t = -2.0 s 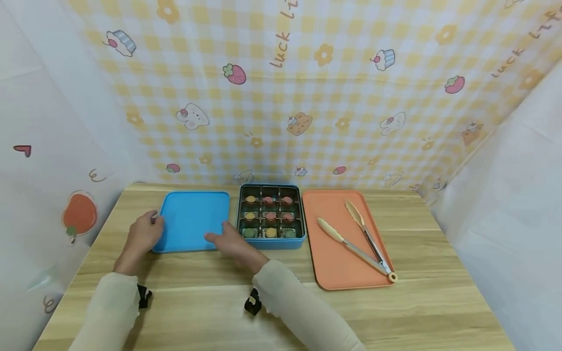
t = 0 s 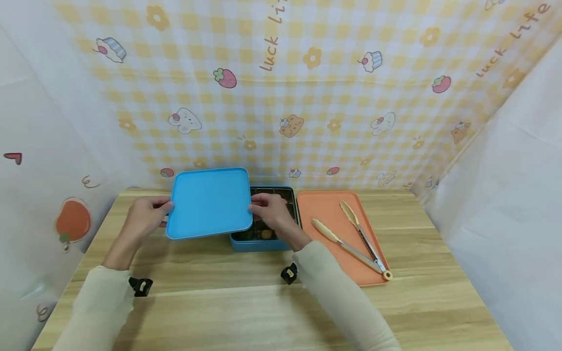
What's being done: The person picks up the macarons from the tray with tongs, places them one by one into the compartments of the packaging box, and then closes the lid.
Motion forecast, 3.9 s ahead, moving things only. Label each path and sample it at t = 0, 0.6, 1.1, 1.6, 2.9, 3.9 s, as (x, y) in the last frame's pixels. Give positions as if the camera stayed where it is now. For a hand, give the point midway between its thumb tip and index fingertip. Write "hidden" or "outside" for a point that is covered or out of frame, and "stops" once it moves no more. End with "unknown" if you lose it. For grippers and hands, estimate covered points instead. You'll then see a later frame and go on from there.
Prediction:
blue box lid: (210, 203) (236, 203) (250, 197) (258, 182) (261, 196) (264, 211)
left hand: (167, 200) (194, 199) (208, 197) (213, 184) (225, 189) (229, 206)
right hand: (245, 203) (269, 206) (282, 202) (291, 191) (288, 191) (288, 204)

